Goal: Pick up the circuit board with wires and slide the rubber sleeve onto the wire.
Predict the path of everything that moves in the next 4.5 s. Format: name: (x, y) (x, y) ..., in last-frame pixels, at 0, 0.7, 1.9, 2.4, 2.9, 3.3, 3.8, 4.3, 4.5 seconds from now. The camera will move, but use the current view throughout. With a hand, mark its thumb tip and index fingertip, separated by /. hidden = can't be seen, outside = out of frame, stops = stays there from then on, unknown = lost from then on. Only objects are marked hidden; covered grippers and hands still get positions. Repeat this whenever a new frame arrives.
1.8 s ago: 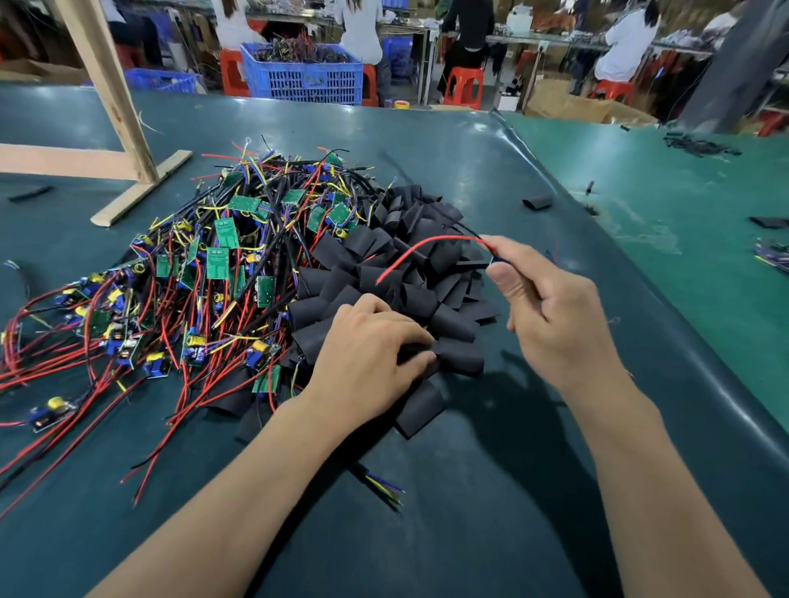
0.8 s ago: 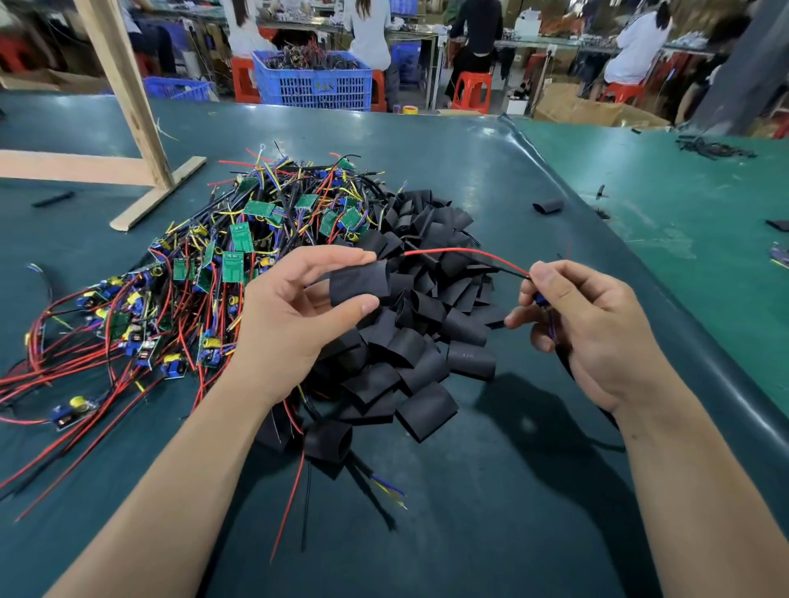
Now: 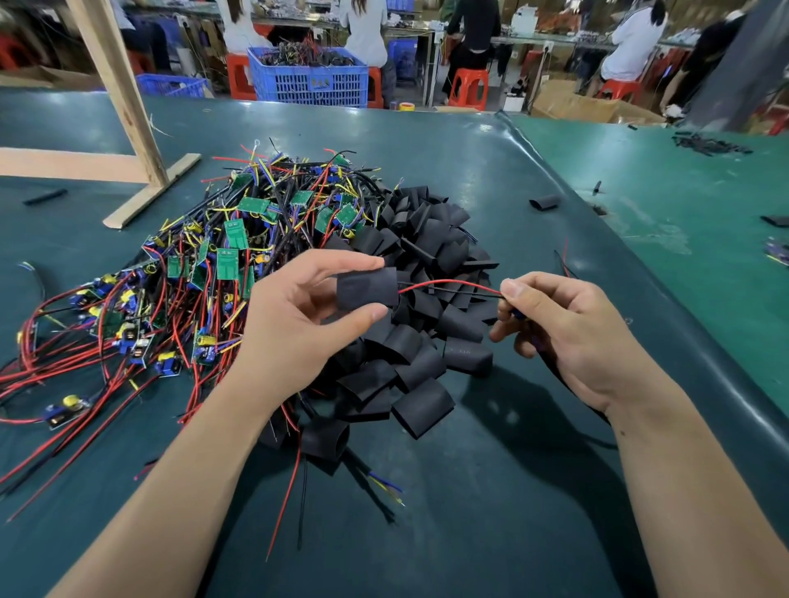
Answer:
small circuit board with wires: (528, 313) (455, 320) (425, 331) (425, 330) (421, 334) (404, 326) (404, 311) stops
black rubber sleeve: (367, 289) (404, 315) (399, 333) (398, 334) (398, 337) (381, 328) (380, 316) (388, 321) (398, 316)
left hand: (381, 312)/(374, 266) (402, 332)/(409, 293) (411, 352)/(418, 299) (410, 346)/(420, 303) (417, 350)/(424, 306) (401, 338)/(405, 299) (408, 328)/(403, 292) (414, 339)/(405, 298) (394, 332)/(399, 294)
right hand: (507, 284)/(503, 308) (454, 332)/(447, 308) (434, 337)/(434, 329) (437, 335)/(442, 320) (429, 330)/(455, 319) (431, 347)/(417, 298) (433, 309)/(429, 299) (422, 323)/(426, 314) (429, 317)/(431, 307)

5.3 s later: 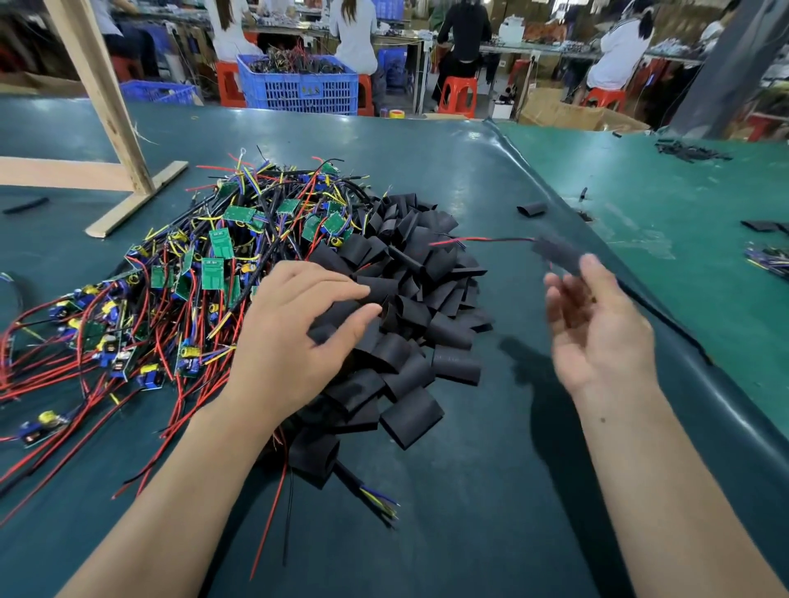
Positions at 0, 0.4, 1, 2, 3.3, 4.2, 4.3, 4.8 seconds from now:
small circuit board with wires: (558, 254) (577, 298) stops
black rubber sleeve: (558, 254) (577, 298) stops
small circuit board with wires: hidden hidden hidden hidden (414, 245) (426, 304) (433, 302) (528, 266)
left hand: (373, 305)/(360, 289) (368, 339)/(358, 323) (352, 330)/(343, 304) (277, 263)/(270, 254) (414, 241)/(417, 247) (379, 308)/(383, 318) (377, 310)/(377, 320) (387, 308)/(367, 318)
right hand: (576, 258)/(578, 270) (552, 314)/(557, 312) (532, 289)/(524, 295) (420, 328)/(414, 341) (457, 284)/(428, 262) (441, 298)/(440, 296) (448, 300)/(442, 292) (525, 265)/(532, 250)

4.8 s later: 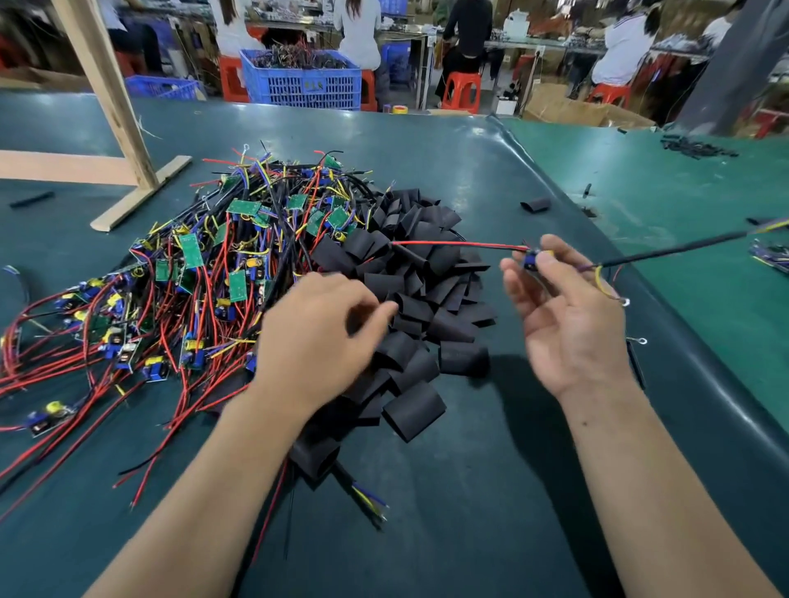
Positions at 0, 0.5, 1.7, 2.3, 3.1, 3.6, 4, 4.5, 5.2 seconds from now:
small circuit board with wires: (533, 260) (528, 269) (505, 278) (423, 300) (420, 304) (421, 301) (419, 303) (411, 310) (408, 306)
black rubber sleeve: hidden (381, 325) (365, 303) (395, 307) (394, 310) (400, 310) (396, 311) (398, 313) (396, 307)
left hand: (391, 302)/(371, 312) (402, 335)/(398, 311) (394, 320)/(385, 276) (403, 325)/(393, 287) (406, 322)/(398, 289) (415, 324)/(406, 285) (410, 323)/(402, 283) (411, 322)/(404, 286) (403, 318)/(392, 285)
right hand: (529, 260)/(536, 244) (529, 267)/(531, 255) (503, 274)/(508, 258) (431, 311)/(429, 284) (425, 316)/(426, 294) (435, 305)/(439, 294) (434, 307)/(429, 293) (419, 307)/(423, 302) (419, 312)/(429, 305)

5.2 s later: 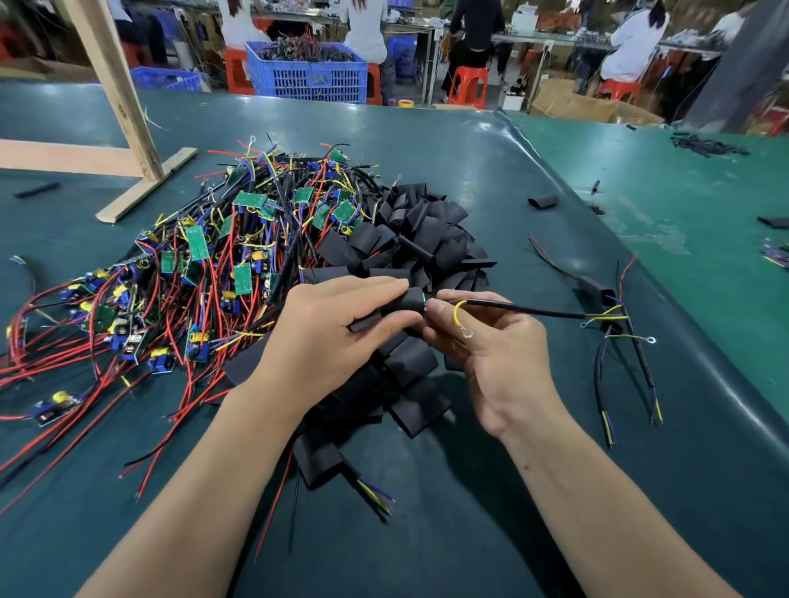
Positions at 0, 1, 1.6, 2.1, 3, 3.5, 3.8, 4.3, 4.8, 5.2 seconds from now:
small circuit board with wires: (414, 301) (413, 294) (408, 309) (404, 308) (403, 312) (411, 287) (413, 291) (409, 289) (406, 299) (396, 301)
black rubber sleeve: (402, 302) (403, 294) (400, 309) (398, 308) (394, 312) (405, 284) (410, 289) (406, 288) (404, 298) (394, 298)
left hand: (409, 313)/(399, 279) (402, 314)/(387, 270) (409, 321)/(399, 284) (412, 322)/(396, 289) (412, 323)/(414, 286) (404, 280)/(374, 260) (402, 261)/(426, 281) (402, 282)/(423, 275) (393, 275)/(424, 282) (381, 269)/(415, 290)
right hand: (425, 307)/(436, 301) (436, 302)/(440, 291) (429, 309)/(419, 310) (429, 307)/(414, 306) (422, 319)/(417, 319) (428, 301)/(434, 300) (427, 298)/(431, 295) (425, 302)/(428, 297) (419, 309)/(418, 306) (407, 321)/(416, 313)

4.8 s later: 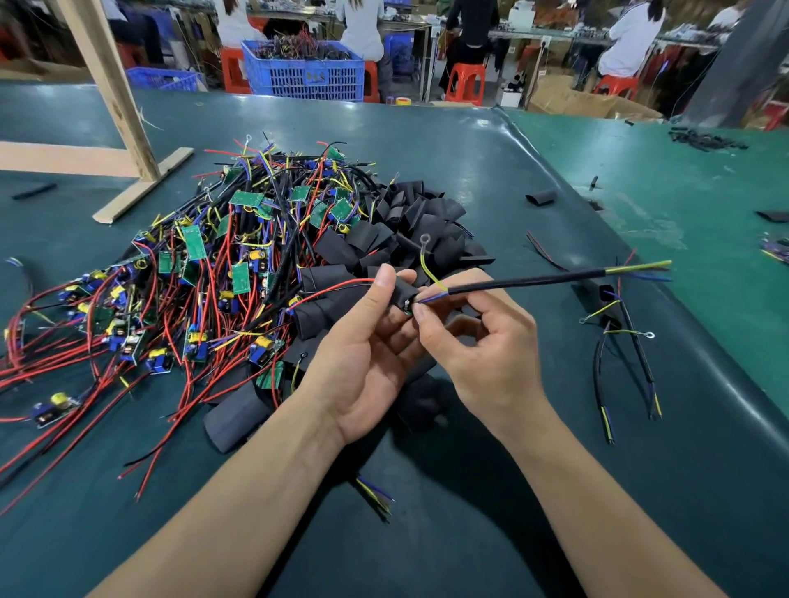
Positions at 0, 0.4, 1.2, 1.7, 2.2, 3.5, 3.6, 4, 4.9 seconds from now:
small circuit board with wires: (404, 296) (394, 298) (395, 303) (398, 296) (402, 295) (421, 288) (430, 284) (583, 293) (575, 305)
black rubber sleeve: (402, 295) (391, 295) (393, 301) (398, 295) (402, 294) (421, 288) (430, 284) (583, 293) (575, 305)
left hand: (391, 272)/(422, 279) (379, 266)/(413, 287) (395, 276)/(412, 299) (380, 278)/(378, 286) (390, 280)/(387, 285) (411, 287)/(405, 279) (416, 293)/(416, 271) (372, 277)/(382, 267) (278, 265)/(268, 255)
right hand: (417, 306)/(416, 302) (405, 318)/(414, 309) (410, 321)/(413, 315) (410, 323)/(413, 317) (415, 316)/(420, 315) (436, 291)/(435, 289) (443, 291)/(438, 290) (583, 288)/(588, 296) (484, 311)/(508, 349)

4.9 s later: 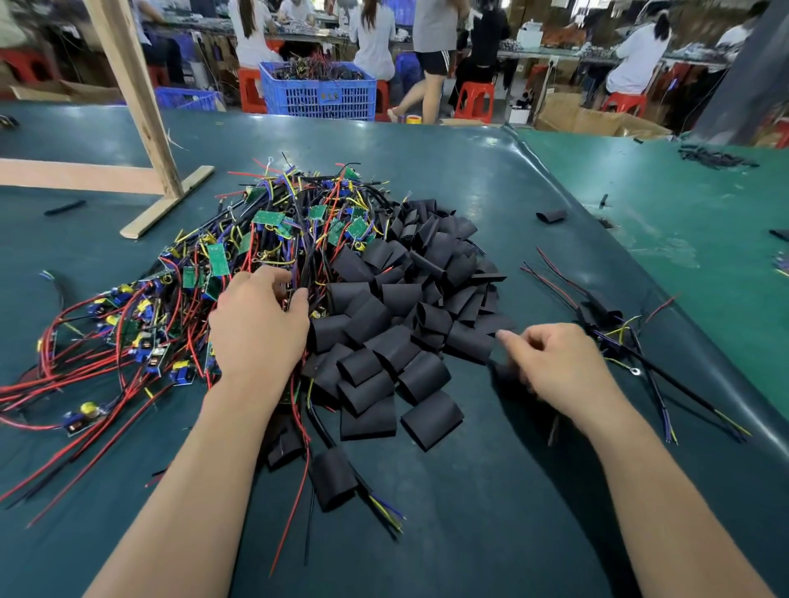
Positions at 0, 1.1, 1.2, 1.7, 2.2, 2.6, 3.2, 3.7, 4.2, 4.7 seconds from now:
small circuit board with wires: hidden (284, 181) (294, 149) (494, 284) (480, 296) (486, 293) (562, 291) (559, 281) (558, 290) (564, 281)
black rubber sleeve: hidden hidden hidden hidden hidden (411, 303) (417, 305) (365, 284) (375, 342) (380, 316)
left hand: (297, 282)/(287, 272) (264, 180)/(275, 195) (265, 158)/(279, 167) (436, 317)/(431, 307) (423, 338)/(430, 321) (386, 302)/(389, 314) (419, 310)/(415, 287) (380, 290)/(386, 266) (399, 352)/(393, 321) (402, 322)/(394, 265)
right hand: (498, 329)/(521, 367) (478, 329)/(486, 357) (482, 320)/(485, 348) (476, 303)/(462, 296) (458, 310)/(459, 305) (469, 307)/(469, 277) (562, 262)/(542, 265) (547, 269)/(535, 261) (520, 287)/(535, 277) (525, 275)/(524, 276)

